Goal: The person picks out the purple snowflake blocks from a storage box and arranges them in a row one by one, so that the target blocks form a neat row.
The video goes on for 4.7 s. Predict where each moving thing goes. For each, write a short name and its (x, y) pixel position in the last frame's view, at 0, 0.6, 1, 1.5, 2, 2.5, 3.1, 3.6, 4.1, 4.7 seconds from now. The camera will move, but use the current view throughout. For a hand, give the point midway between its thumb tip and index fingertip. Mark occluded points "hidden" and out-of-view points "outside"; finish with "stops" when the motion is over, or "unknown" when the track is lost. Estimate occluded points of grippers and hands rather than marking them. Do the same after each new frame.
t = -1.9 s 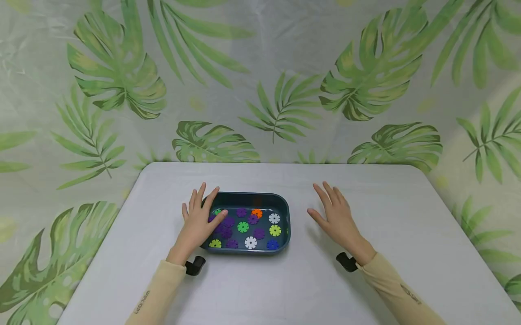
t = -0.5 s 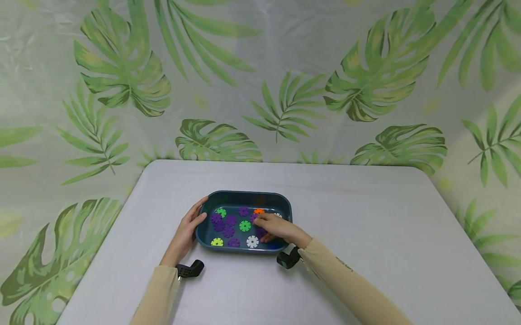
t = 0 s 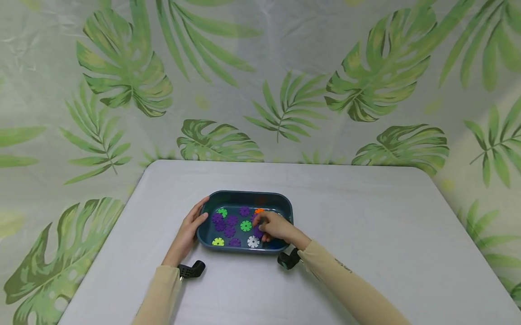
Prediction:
purple snowflake block: (259, 232) (284, 212) (306, 217) (305, 221) hidden hidden (306, 221) stops
purple snowflake block: (256, 218) (256, 218) (256, 218) (256, 218) (256, 218) (256, 218) (256, 218) (260, 212) (304, 207) (320, 223)
right hand: (260, 226) (288, 207) (311, 212) (309, 209) (272, 196) (258, 208) (256, 216) (263, 206) (309, 203) (325, 216)

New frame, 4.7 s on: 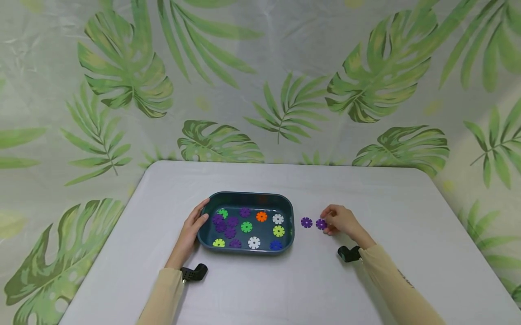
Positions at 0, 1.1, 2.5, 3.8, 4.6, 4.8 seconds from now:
purple snowflake block: (235, 244) (235, 244) (241, 235) (337, 226) stops
right hand: (326, 217) (241, 230) (243, 228) (340, 220) (271, 203) (249, 209)

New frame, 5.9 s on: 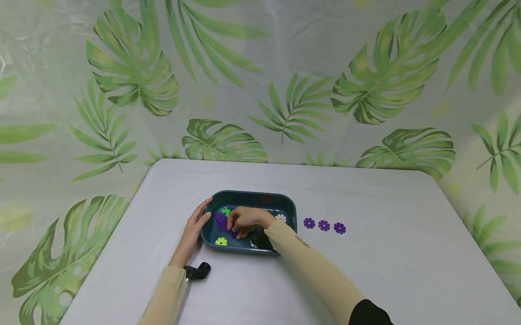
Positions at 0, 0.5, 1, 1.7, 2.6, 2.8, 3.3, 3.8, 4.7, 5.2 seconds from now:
purple snowflake block: (234, 229) (240, 224) (293, 209) (356, 228) stops
purple snowflake block: (236, 220) (236, 220) (236, 220) (236, 220) (236, 220) (236, 220) (236, 220) (236, 220) (272, 206) (343, 217)
right hand: (235, 229) (242, 219) (294, 203) (357, 221) (292, 198) (270, 198) (240, 211) (239, 217) (274, 201) (345, 210)

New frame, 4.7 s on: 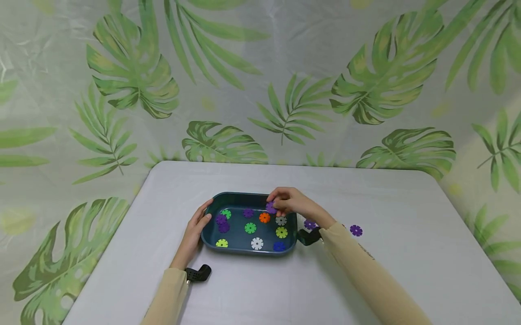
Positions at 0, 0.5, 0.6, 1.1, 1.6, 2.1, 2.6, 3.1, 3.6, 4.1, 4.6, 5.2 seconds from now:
purple snowflake block: (272, 208) (343, 217) (355, 221) (372, 232) stops
purple snowflake block: (248, 213) (248, 213) (248, 213) (248, 213) (248, 213) (248, 213) (248, 213) (248, 217) (250, 215) (273, 207) (349, 211) (388, 234)
right hand: (274, 202) (345, 211) (356, 215) (373, 224) (328, 203) (263, 201) (250, 210) (250, 215) (250, 215) (275, 202) (351, 206) (391, 228)

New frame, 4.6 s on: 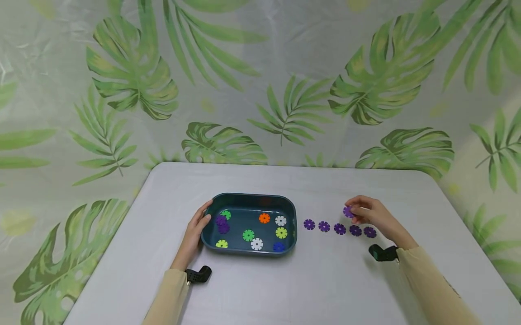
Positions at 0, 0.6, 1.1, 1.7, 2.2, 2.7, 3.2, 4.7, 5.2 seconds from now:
purple snowflake block: (348, 211) (387, 234) stops
purple snowflake block: (223, 228) (223, 228) (223, 228) (223, 228) (223, 228) (224, 228) (231, 228) (272, 210) (341, 217)
right hand: (350, 206) (390, 228) (377, 214) (283, 202) (233, 215) (229, 224) (234, 221) (273, 205) (344, 210)

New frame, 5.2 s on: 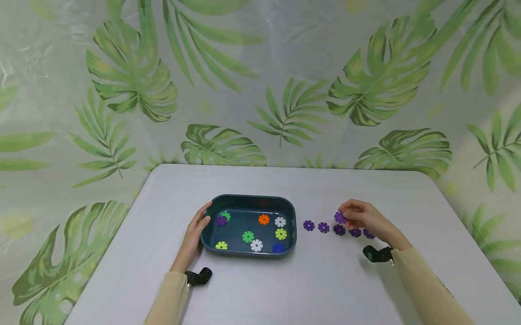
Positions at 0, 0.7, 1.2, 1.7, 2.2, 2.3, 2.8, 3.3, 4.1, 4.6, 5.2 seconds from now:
purple snowflake block: (340, 218) (400, 236) (403, 236) (404, 237) (404, 237) (404, 237) (404, 237) (404, 237) (404, 237) (404, 237) hidden
purple snowflake block: (221, 221) (221, 221) (221, 221) (221, 221) (221, 221) (221, 221) (221, 221) (221, 222) (232, 219) (277, 206) (346, 210)
right hand: (343, 211) (403, 230) (406, 225) (349, 204) (276, 200) (264, 202) (229, 212) (224, 216) (235, 213) (278, 200) (343, 203)

